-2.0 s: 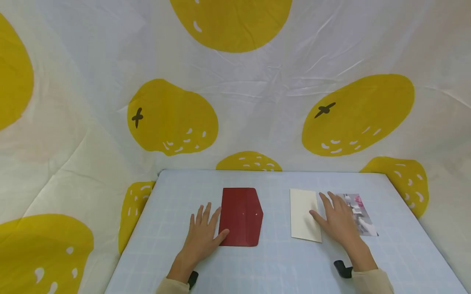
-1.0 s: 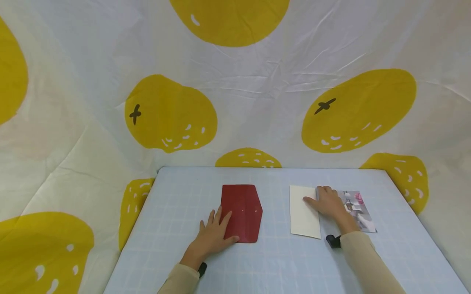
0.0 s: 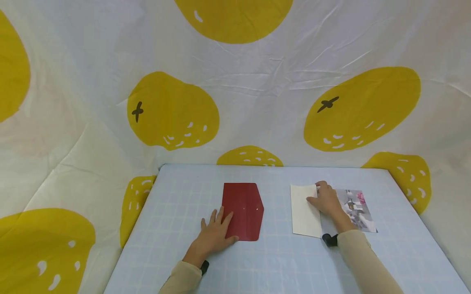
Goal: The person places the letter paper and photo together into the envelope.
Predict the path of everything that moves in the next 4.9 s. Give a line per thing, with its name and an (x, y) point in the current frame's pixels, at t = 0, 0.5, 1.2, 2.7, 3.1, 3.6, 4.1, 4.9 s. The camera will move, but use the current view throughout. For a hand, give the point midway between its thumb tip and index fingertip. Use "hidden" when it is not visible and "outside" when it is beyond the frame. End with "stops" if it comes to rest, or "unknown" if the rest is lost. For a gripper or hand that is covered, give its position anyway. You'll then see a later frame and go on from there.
folded cream letter paper: (305, 211) (307, 211) (304, 210) (275, 200) (270, 200) (266, 199) (263, 200) (259, 206)
right hand: (314, 193) (319, 192) (318, 190) (288, 180) (283, 180) (278, 180) (276, 181) (270, 187)

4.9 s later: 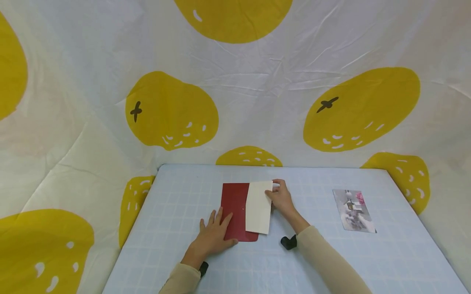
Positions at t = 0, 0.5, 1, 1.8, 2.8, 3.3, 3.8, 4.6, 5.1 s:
right hand: (269, 187) (266, 190) (264, 191) (265, 200) (260, 204) (257, 204) (255, 204) (259, 202) (258, 202)

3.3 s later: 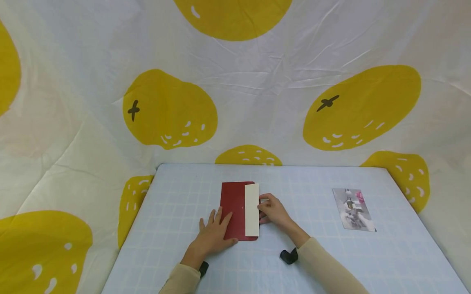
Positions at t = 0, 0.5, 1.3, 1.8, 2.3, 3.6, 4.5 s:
right hand: (257, 204) (254, 204) (259, 201) (257, 201) (256, 205) (251, 214) (248, 209)

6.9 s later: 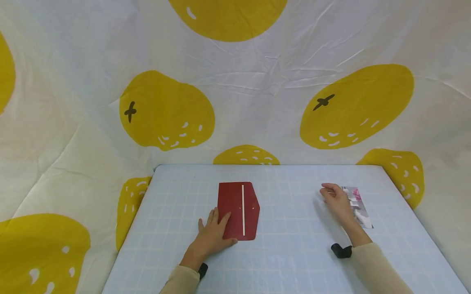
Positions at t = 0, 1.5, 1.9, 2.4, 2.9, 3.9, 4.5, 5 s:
gray and pink photo: (353, 207) (351, 207) (348, 209) (329, 205) (306, 203) (278, 201) (261, 198) (260, 199)
right hand: (324, 188) (359, 195) (360, 194) (346, 189) (324, 186) (291, 183) (275, 182) (272, 182)

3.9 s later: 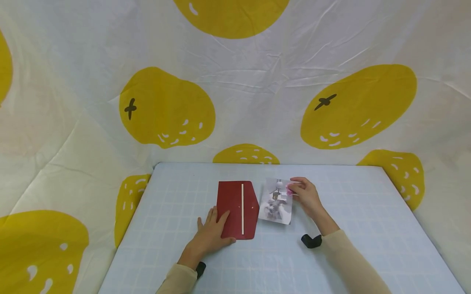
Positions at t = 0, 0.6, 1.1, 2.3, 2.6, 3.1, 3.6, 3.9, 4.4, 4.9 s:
gray and pink photo: (277, 201) (261, 198) (259, 199) (254, 205) (254, 207) (254, 208) (252, 209) stops
right hand: (291, 183) (275, 181) (272, 182) (265, 188) (263, 189) (264, 192) (259, 191) (254, 192) (256, 193) (258, 202)

